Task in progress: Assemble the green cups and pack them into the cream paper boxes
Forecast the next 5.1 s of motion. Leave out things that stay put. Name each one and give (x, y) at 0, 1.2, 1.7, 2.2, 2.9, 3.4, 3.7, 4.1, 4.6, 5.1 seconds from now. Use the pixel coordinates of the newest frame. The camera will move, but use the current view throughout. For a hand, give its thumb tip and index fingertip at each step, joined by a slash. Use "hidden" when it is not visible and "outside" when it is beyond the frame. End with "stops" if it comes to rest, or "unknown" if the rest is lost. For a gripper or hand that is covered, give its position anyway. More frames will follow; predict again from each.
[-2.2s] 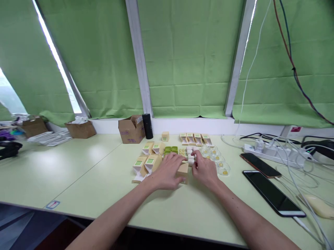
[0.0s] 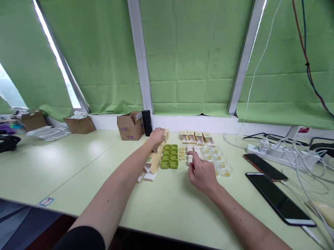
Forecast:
green square cup: (174, 165) (174, 165) (174, 165) (174, 166) (181, 163) (182, 160) (182, 159) (181, 159) (182, 158) (182, 162)
left hand: (160, 139)/(165, 132) (164, 144)/(167, 139) (172, 167)/(169, 170) (170, 167)/(169, 172) (177, 168)/(180, 168) (175, 162)/(180, 154) (177, 161)/(180, 153) (177, 159)/(178, 154) (176, 160)/(179, 162) (177, 165)/(184, 156)
right hand: (193, 166)/(188, 155) (190, 170)/(184, 165) (186, 173)/(184, 174) (187, 171)/(184, 169) (186, 168)/(184, 156) (185, 165)/(187, 153) (185, 162)/(186, 152) (183, 166)/(183, 153) (183, 164)/(184, 154) (183, 164)/(183, 158)

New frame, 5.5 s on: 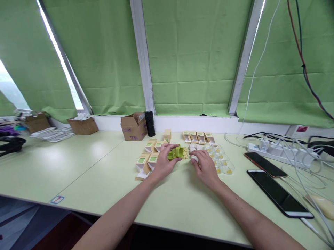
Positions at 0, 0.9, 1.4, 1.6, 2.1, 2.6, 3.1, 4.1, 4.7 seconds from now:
green square cup: (179, 151) (177, 150) (178, 150) (178, 150) (180, 151) (182, 154) (184, 157) (185, 160) (185, 161)
small yellow plastic clip: hidden hidden (187, 165) (188, 159) (194, 154) (192, 152) (189, 158) (188, 160) hidden
left hand: (180, 158)/(179, 147) (181, 158)/(176, 147) (179, 157)/(176, 146) (179, 157)/(177, 145) (181, 159)/(179, 146) (183, 160)/(181, 148) (185, 163)/(184, 151) (187, 167)/(187, 154) (187, 167)/(187, 154)
right hand: (193, 159)/(189, 156) (190, 165)/(187, 162) (191, 165)/(187, 165) (189, 159)/(187, 158) (195, 150)/(194, 156) (192, 154)/(193, 152) (190, 158)/(188, 156) (190, 159)/(187, 160) (190, 160)/(187, 162)

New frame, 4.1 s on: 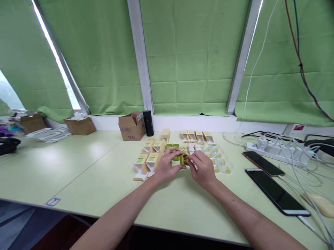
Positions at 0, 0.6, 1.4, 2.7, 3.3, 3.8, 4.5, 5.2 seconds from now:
small yellow plastic clip: (187, 160) hidden hidden (180, 159) (180, 159) (180, 159) (179, 158) hidden
left hand: (186, 167)/(186, 154) (186, 167)/(186, 154) (183, 164)/(183, 152) (182, 158)/(181, 161) (181, 158)/(180, 161) (182, 158)/(180, 161) (181, 158)/(179, 160) (177, 154)/(178, 153)
right hand: (189, 159)/(186, 160) (188, 160)/(185, 162) (190, 163)/(186, 154) (190, 163)/(184, 154) (189, 163)/(184, 154) (189, 163)/(185, 154) (190, 163)/(185, 153) (190, 162)/(185, 151)

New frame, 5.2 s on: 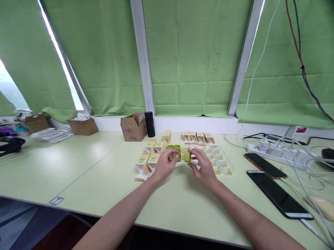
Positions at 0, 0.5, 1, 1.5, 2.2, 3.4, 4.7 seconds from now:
small yellow plastic clip: hidden hidden hidden hidden hidden (188, 159) (183, 155)
left hand: (179, 155)/(179, 154) (185, 164)/(185, 152) (184, 163)/(185, 153) (185, 162)/(185, 152) (185, 162)/(185, 151) (188, 163)/(192, 152) (187, 163)/(181, 149)
right hand: (191, 163)/(187, 152) (191, 164)/(185, 157) (190, 163)/(182, 157) (190, 163)/(183, 159) (190, 163)/(183, 156) (195, 152)/(193, 162) (197, 162)/(193, 160)

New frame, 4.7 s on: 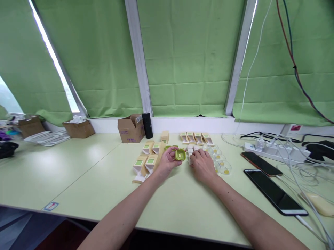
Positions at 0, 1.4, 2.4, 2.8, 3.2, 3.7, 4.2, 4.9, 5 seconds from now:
white egg-shaped piece: (191, 161) (191, 155) (189, 155) (188, 157) (188, 158) (188, 156) (185, 153) (186, 158) (186, 158)
left hand: (184, 163)/(178, 150) (182, 160)/(176, 148) (182, 161)/(181, 149) (184, 163)/(184, 150) (185, 165)/(185, 151) (186, 163)/(185, 151) (182, 155)/(182, 148) (185, 156)/(189, 153) (185, 157)/(188, 151)
right hand: (194, 163)/(191, 161) (189, 158)/(191, 152) (189, 154)/(188, 153) (187, 156)/(185, 156) (187, 156)/(186, 157) (187, 154)/(186, 158) (187, 157)/(188, 155) (188, 161)/(183, 152) (188, 161)/(183, 152)

